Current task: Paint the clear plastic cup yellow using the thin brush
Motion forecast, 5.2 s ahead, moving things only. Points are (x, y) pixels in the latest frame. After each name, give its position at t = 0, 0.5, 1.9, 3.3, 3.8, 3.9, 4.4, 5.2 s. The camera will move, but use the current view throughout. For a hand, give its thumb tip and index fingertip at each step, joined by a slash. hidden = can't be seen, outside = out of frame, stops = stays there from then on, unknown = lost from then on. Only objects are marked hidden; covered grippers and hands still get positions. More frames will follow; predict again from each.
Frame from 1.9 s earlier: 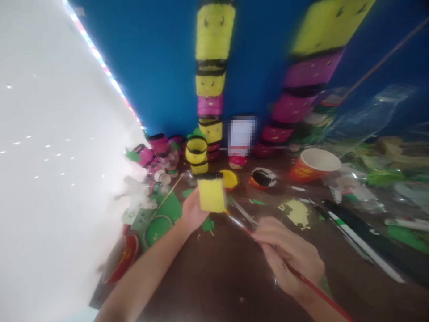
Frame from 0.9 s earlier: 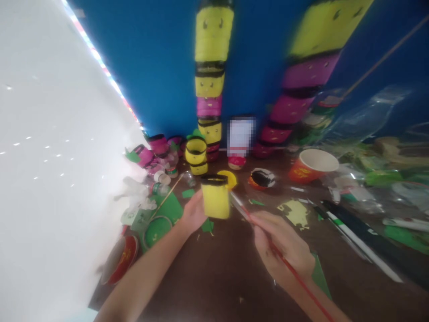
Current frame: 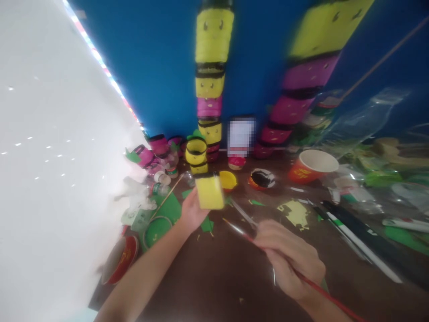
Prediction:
plastic cup with black rim, partly painted yellow: (210, 192) (217, 211) (206, 183) (206, 185) stops
thin red paintbrush: (288, 267) (279, 243) (306, 208) (299, 210) (253, 238) stops
left hand: (196, 187)/(206, 183) (203, 194)/(224, 200) (214, 199)/(207, 182) (219, 200)/(211, 186) (221, 203)/(208, 189) stops
right hand: (266, 244)/(255, 246) (249, 225)/(255, 209) (258, 188)/(248, 185) (268, 195)/(259, 191) (237, 220)/(234, 219) (237, 219)/(234, 219) (236, 217)/(233, 215) (240, 220)/(236, 221)

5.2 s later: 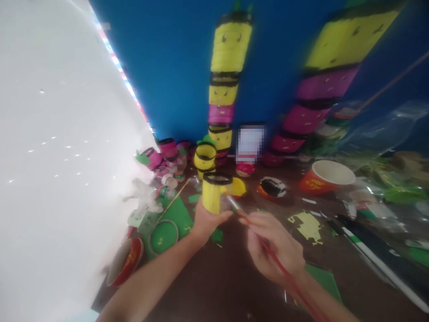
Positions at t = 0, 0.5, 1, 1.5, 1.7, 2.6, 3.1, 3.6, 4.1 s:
right hand: (252, 231)/(249, 231) (250, 231)/(247, 232) (250, 229)/(247, 227) (251, 231)/(249, 232) (252, 232)/(251, 234) (253, 229)/(251, 229) (255, 232)/(253, 234) (253, 229)/(252, 229) (254, 233)/(254, 238)

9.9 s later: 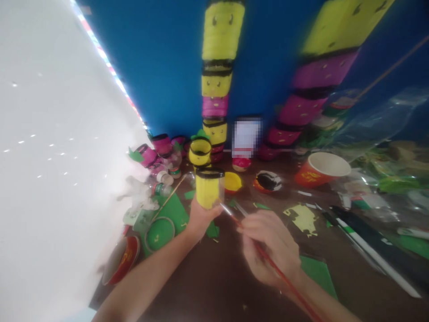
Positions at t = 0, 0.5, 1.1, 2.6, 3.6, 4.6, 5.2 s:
thin red paintbrush: (265, 256) (258, 250) (265, 257) (267, 259) (264, 250) (266, 249) (266, 255)
right hand: (245, 231)/(242, 234) (242, 230)/(238, 231) (245, 229)/(241, 233) (246, 231)/(243, 233) (243, 226)/(242, 227) (247, 222)/(244, 222) (247, 229)/(244, 231)

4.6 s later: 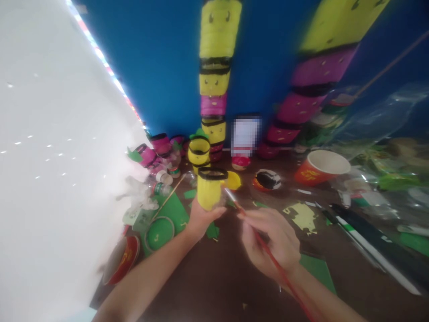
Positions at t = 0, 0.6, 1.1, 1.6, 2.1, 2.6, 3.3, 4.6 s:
right hand: (246, 221)/(243, 221) (246, 227)/(243, 230) (248, 227)/(243, 229) (252, 218)/(243, 212) (247, 218)/(238, 213) (250, 221)/(240, 217) (247, 221)/(239, 215) (249, 220)/(242, 215)

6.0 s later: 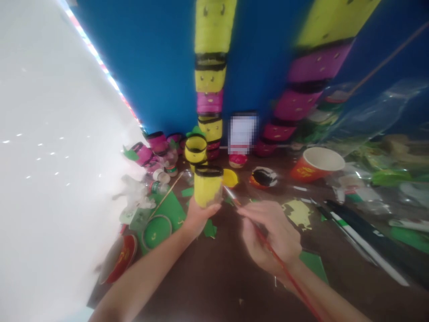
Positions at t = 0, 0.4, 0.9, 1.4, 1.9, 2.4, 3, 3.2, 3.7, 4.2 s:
thin red paintbrush: (267, 245) (263, 243) (264, 245) (266, 243) (270, 250) (281, 228) (287, 196) (277, 195) (286, 189) (269, 230)
left hand: (219, 205)/(215, 189) (219, 206)/(215, 188) (219, 204)/(215, 189) (219, 204)/(217, 189) (220, 205)/(218, 190) (215, 197)/(210, 185) (215, 196)/(205, 182) stops
right hand: (247, 219)/(241, 215) (245, 217)/(238, 213) (245, 222)/(238, 220) (246, 215)/(240, 210) (250, 222)/(242, 222) (254, 199)/(249, 195) (241, 181)/(238, 185) (238, 182)/(237, 187) (242, 180)/(241, 185) (241, 203)/(239, 204)

